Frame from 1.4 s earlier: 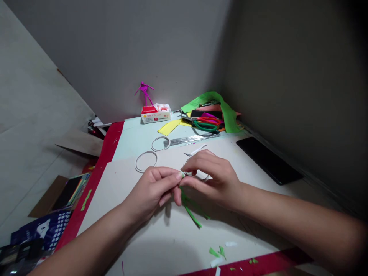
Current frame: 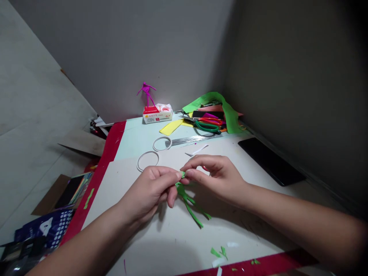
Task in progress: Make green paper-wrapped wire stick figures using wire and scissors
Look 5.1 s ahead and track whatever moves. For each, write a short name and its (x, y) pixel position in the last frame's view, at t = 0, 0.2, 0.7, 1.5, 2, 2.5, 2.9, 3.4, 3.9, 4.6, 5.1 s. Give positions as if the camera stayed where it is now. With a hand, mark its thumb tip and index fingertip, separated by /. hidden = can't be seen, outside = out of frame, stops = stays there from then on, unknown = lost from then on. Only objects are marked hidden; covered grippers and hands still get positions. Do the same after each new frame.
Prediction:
left hand: (184, 173)/(187, 188) (182, 171)/(188, 184) (181, 171)/(185, 190) (182, 172)/(183, 190) (181, 172)/(184, 190) (183, 173)/(187, 186) (183, 176)/(184, 195) (182, 175)/(191, 175) (184, 174)/(190, 174) (184, 175)/(185, 175) (184, 175)/(183, 182)

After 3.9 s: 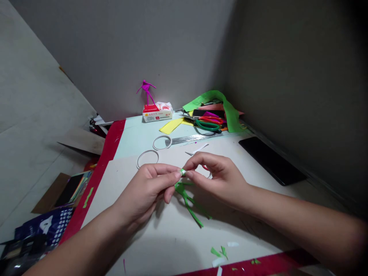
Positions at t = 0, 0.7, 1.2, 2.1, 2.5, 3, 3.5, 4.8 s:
left hand: (185, 173)/(191, 174) (185, 175)/(185, 174) (185, 174)/(184, 181) (185, 175)/(182, 182) (184, 175)/(182, 181) (184, 174)/(183, 181) (183, 171)/(183, 177) (186, 178)/(189, 189)
right hand: (188, 172)/(187, 173) (189, 173)/(187, 177) (190, 173)/(186, 176) (189, 173)/(187, 176) (187, 172)/(187, 175) (188, 172)/(191, 176) (187, 175)/(188, 172) (188, 179)/(182, 179)

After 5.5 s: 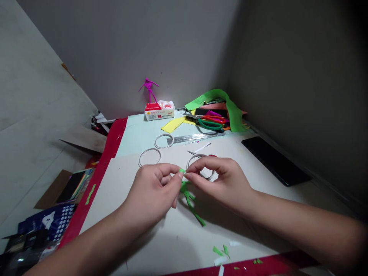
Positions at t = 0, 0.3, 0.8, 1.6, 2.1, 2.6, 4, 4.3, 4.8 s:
small green paper ball: (182, 171) (183, 172) (184, 172) (186, 174) (184, 171) (187, 167) (187, 168) (187, 167) (189, 162)
left hand: (185, 174)/(188, 177) (182, 177)/(185, 186) (182, 177)/(185, 183) (189, 173)/(188, 187) (189, 171)/(184, 184) (189, 168)/(186, 179) (186, 165)/(183, 167) (187, 166)/(183, 167) (176, 160)/(175, 161)
right hand: (188, 174)/(190, 178) (191, 175)/(187, 176) (192, 176)/(187, 177) (193, 174)/(192, 177) (190, 168)/(189, 169) (187, 171)/(188, 165) (187, 174)/(187, 166) (187, 170)/(184, 166) (190, 162)/(187, 163)

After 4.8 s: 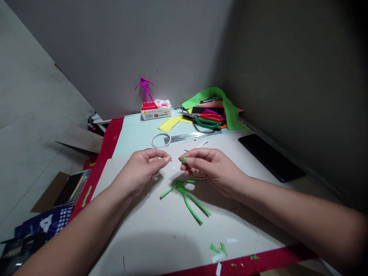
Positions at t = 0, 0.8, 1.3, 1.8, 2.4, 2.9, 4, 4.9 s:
small green paper ball: (185, 160) (184, 161) (186, 161) (186, 157) (183, 170) (182, 173) (181, 175) (184, 167)
green paper-wrapped wire stick figure: (182, 189) (182, 188) (188, 184) (180, 179) (176, 178) (175, 182) (177, 184) (176, 180)
left hand: (172, 159)/(171, 160) (171, 190)/(165, 203) (190, 188)/(187, 203) (180, 177)/(182, 194) (174, 181)/(170, 203) (176, 182)/(179, 199) (176, 182)/(178, 197) (186, 179)/(192, 187)
right hand: (185, 160)/(182, 161) (186, 163)/(181, 162) (189, 163)/(184, 160) (186, 158)/(184, 157) (185, 173)/(182, 171) (186, 176)/(183, 175) (182, 177)/(185, 178) (182, 169)/(183, 171)

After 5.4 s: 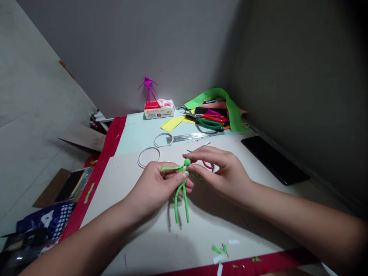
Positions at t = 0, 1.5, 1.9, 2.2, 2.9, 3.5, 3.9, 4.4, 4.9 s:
green paper-wrapped wire stick figure: (182, 178) (184, 179) (183, 177) (185, 178) (186, 181) (189, 180) stops
left hand: (191, 173)/(194, 178) (194, 176)/(196, 186) (190, 176)/(198, 180) (191, 176)/(194, 187) (192, 179)/(196, 187) (194, 176)/(201, 186) stops
right hand: (191, 165)/(183, 158) (193, 161)/(188, 159) (199, 173)/(191, 175) (194, 163)/(191, 163) (187, 167)/(185, 171) (193, 163)/(191, 164) (192, 164)/(191, 165) (192, 158)/(194, 166) (195, 157)/(196, 160)

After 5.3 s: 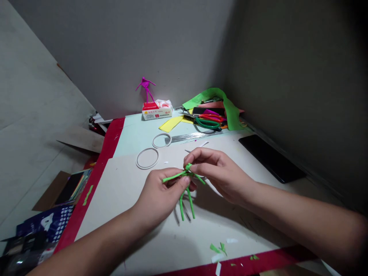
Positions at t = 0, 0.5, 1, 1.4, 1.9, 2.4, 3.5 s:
left hand: (191, 178)/(197, 186) (192, 178)/(198, 186) (193, 177)/(197, 185) (193, 180)/(197, 182) (197, 183)/(200, 192) (194, 181)/(199, 192) (194, 179)/(197, 179)
right hand: (190, 169)/(189, 166) (189, 159)/(190, 163) (190, 158)/(185, 154) (190, 172)/(182, 170) (194, 176)/(187, 173) (193, 173)/(189, 172) (185, 170)/(184, 170)

